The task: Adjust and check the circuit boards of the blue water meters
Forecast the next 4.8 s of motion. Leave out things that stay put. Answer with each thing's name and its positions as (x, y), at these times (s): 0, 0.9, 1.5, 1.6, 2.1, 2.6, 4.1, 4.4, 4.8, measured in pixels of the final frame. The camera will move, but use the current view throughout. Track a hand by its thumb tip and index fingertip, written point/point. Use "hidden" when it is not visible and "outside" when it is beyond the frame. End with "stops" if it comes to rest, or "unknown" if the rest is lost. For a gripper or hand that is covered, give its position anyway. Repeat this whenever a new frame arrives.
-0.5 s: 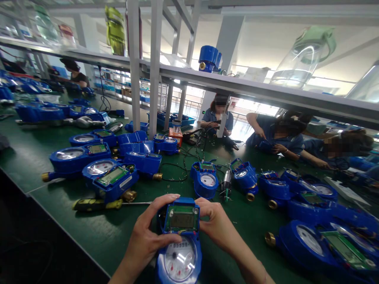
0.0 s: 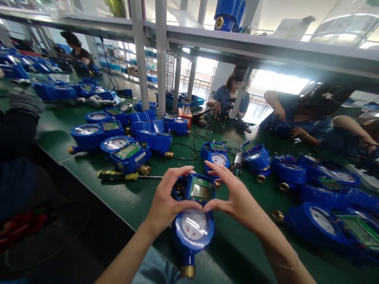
green LCD circuit board in blue tray: (201, 189) (210, 193) (210, 189) (210, 189) (211, 186) (211, 187) (201, 185) stops
thin colored meter wires: (181, 189) (185, 187) (188, 188) (188, 188) (190, 187) (189, 188) (182, 189) (185, 194) (191, 197)
left hand: (202, 202)/(191, 167) (171, 182)/(176, 181) (180, 181)/(181, 185) (177, 186)/(180, 189) (180, 179)/(181, 179) (179, 181)/(182, 181) (180, 181)/(181, 182) (182, 186)/(185, 188) (184, 194)/(189, 194)
right hand: (203, 206)/(207, 160) (198, 208)/(201, 175) (197, 200)/(203, 172) (197, 199)/(203, 173) (200, 195)/(206, 173) (199, 196)/(205, 174) (190, 200)/(196, 177) (189, 196)/(189, 198) (204, 207)/(201, 211)

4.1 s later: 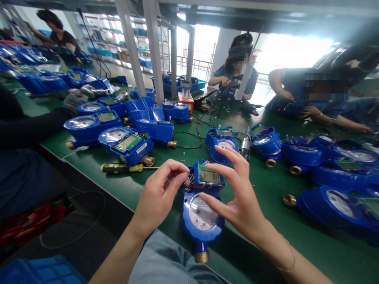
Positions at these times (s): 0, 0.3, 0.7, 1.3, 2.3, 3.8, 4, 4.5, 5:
thin colored meter wires: (189, 181) (194, 186) (200, 189) (202, 181) (200, 190) (203, 193) stops
left hand: (187, 173)/(188, 173) (189, 178)/(192, 181) (192, 186)/(197, 186) (199, 170)/(200, 172) (193, 189)/(196, 191) (195, 188)/(201, 191) stops
right hand: (199, 193)/(204, 168) (198, 188)/(198, 191) (216, 200)/(213, 205) (220, 171)/(223, 175) (208, 192)/(209, 194) (204, 193)/(204, 200) stops

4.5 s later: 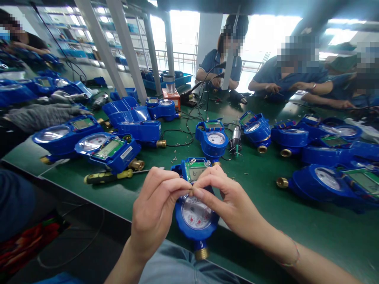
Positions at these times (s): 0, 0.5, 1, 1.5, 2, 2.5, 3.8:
right hand: (193, 191)/(194, 198) (194, 190)/(195, 199) (195, 188)/(197, 199) (195, 187)/(197, 199) (196, 187)/(197, 199) (196, 184)/(196, 195) (196, 185)/(195, 180)

